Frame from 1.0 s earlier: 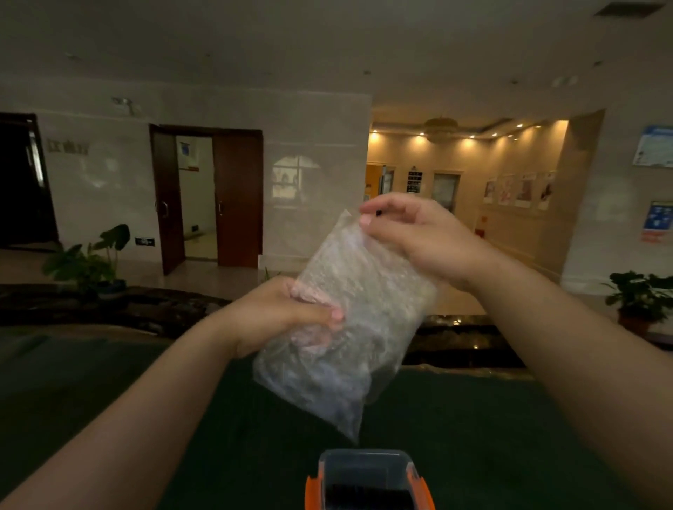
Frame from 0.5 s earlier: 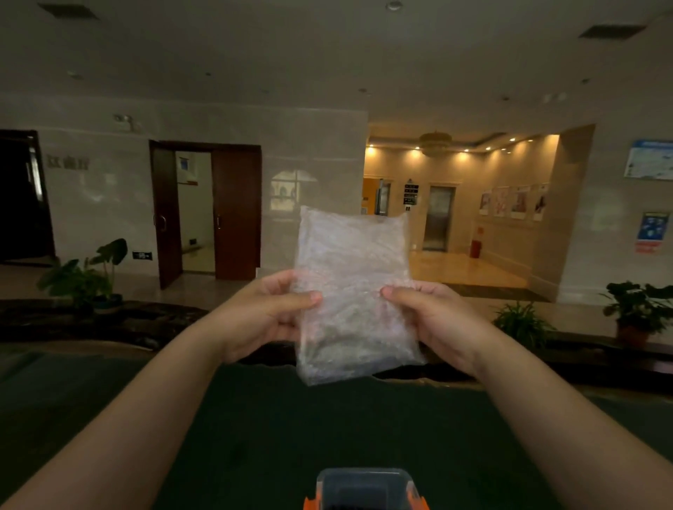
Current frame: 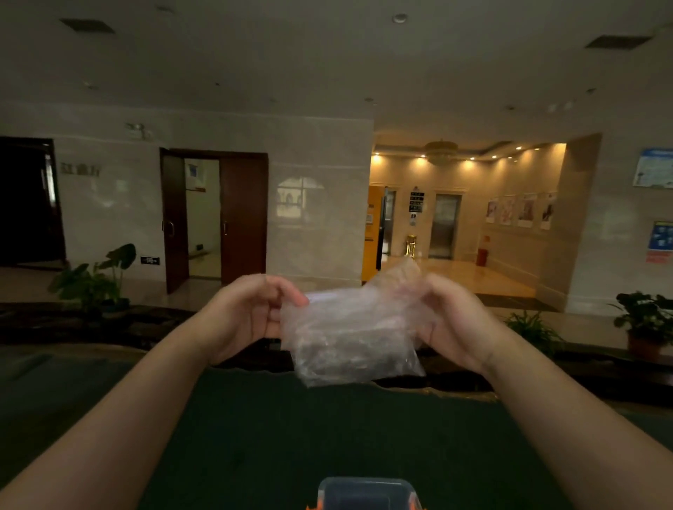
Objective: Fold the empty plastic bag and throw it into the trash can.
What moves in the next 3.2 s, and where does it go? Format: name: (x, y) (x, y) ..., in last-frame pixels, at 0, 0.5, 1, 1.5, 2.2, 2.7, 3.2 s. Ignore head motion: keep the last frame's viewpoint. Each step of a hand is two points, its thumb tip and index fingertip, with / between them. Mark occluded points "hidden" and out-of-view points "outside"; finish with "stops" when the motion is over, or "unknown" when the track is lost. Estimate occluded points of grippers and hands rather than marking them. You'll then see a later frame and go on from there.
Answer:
translucent plastic bag: (353, 334) (352, 342) (339, 288) (345, 307) (334, 298) (370, 350) outside
left hand: (282, 282)/(303, 307) (352, 351)/(358, 330) (341, 291)/(349, 286) (292, 278)/(304, 288) (335, 303)/(338, 285) (356, 324)/(357, 330) outside
right hand: (402, 280)/(380, 295) (348, 290)/(336, 253) (358, 291)/(344, 287) (388, 274)/(369, 291) (338, 294)/(332, 291) (412, 322)/(383, 327) outside

